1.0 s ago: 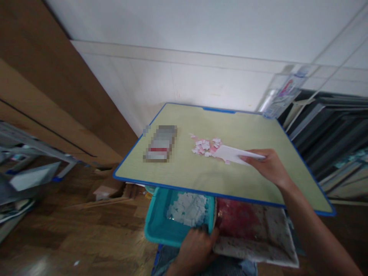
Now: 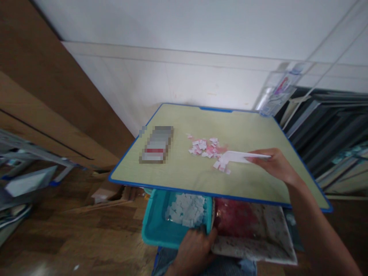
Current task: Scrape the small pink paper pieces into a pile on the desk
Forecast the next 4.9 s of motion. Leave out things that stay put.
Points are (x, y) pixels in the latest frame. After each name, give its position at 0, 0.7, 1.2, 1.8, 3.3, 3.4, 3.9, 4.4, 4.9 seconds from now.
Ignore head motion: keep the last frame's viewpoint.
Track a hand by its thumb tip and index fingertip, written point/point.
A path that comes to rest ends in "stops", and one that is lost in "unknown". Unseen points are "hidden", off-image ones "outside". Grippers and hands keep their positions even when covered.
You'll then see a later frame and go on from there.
white card scraper: (244, 157) (255, 166) (244, 166) (232, 176) (236, 180) (239, 177) (223, 181) (233, 175) (216, 179)
small pale pink paper scrap: (217, 165) (219, 167) (215, 173) (206, 182) (201, 186) (201, 186) (197, 191) hidden hidden
right hand: (247, 158)/(244, 157) (258, 170)/(253, 168) (248, 171)/(241, 169) (238, 178)/(234, 181) (240, 181)/(241, 187) (242, 178)/(240, 181) (228, 182)/(233, 191) (237, 178)/(238, 183) (222, 177)/(225, 184)

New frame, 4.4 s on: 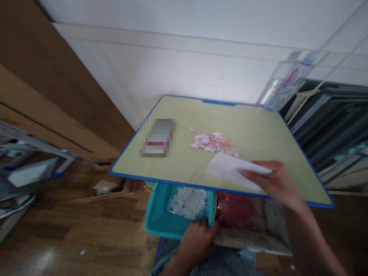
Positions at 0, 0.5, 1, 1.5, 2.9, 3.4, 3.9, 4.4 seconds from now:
white card scraper: (237, 170) (219, 174) (265, 154) (265, 159) (280, 185) (250, 190) (216, 173) (229, 165)
small pale pink paper scrap: hidden hidden hidden hidden (248, 179) (222, 183) (194, 180) (193, 185)
right hand: (242, 174)/(243, 178) (226, 172)/(229, 179) (270, 162)/(268, 160) (268, 165)/(259, 162) (295, 191)/(280, 187) (259, 195)/(244, 193) (222, 175)/(217, 177) (232, 168)/(226, 167)

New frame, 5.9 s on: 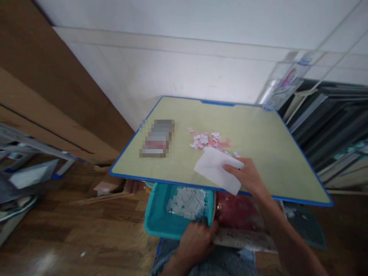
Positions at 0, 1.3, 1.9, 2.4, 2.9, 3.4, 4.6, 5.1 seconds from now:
white card scraper: (219, 169) (262, 164) (272, 169) (272, 170) (273, 178) (274, 189) (269, 182) (267, 183)
small pale pink paper scrap: hidden hidden (237, 165) (234, 169) (233, 176) stops
right hand: (224, 167)/(226, 172) (266, 169)/(263, 168) (275, 176)/(272, 173) (279, 173)/(274, 171) (280, 182)/(271, 179) (286, 196)/(270, 190) (280, 189)/(277, 189) (277, 190)/(269, 188)

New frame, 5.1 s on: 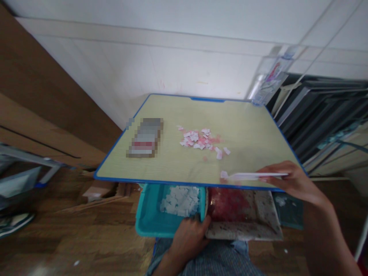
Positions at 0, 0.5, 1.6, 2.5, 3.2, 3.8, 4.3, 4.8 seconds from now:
white card scraper: (255, 176) hidden (258, 168) (257, 172) (261, 175) (264, 170) (266, 165) (267, 179)
small pale pink paper scrap: (224, 175) (225, 176) (225, 164) (226, 177) (225, 174) (228, 171) (233, 161) (233, 161)

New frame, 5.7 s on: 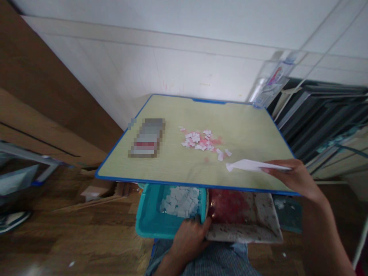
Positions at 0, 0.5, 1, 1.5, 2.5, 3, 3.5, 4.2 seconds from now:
white card scraper: (259, 166) (251, 153) (265, 168) (259, 169) (277, 185) (232, 168) (202, 168) (233, 163)
small pale pink paper scrap: (229, 167) (219, 172) (219, 172) (219, 172) (219, 172) (206, 178) hidden hidden
right hand: (264, 172)/(259, 169) (257, 157)/(253, 155) (272, 175)/(265, 172) (261, 176)/(250, 172) (277, 185)/(268, 183) (237, 169)/(237, 171) (208, 169)/(209, 173) (235, 167)/(230, 166)

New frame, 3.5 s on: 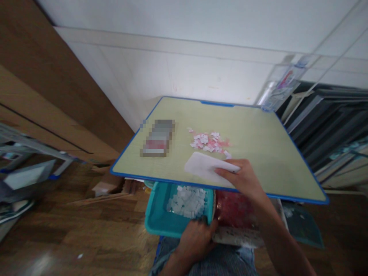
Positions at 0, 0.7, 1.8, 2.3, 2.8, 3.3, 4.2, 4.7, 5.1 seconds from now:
white card scraper: (212, 169) (243, 165) (254, 168) (254, 162) (259, 168) (265, 171) (252, 164) (249, 158) (256, 162)
right hand: (218, 170)/(218, 174) (245, 169)/(239, 168) (262, 169)/(256, 169) (260, 167)/(255, 167) (264, 170)/(259, 169) (271, 176)/(265, 175) (258, 168)/(254, 168) (254, 162)/(250, 164) (261, 163)/(259, 165)

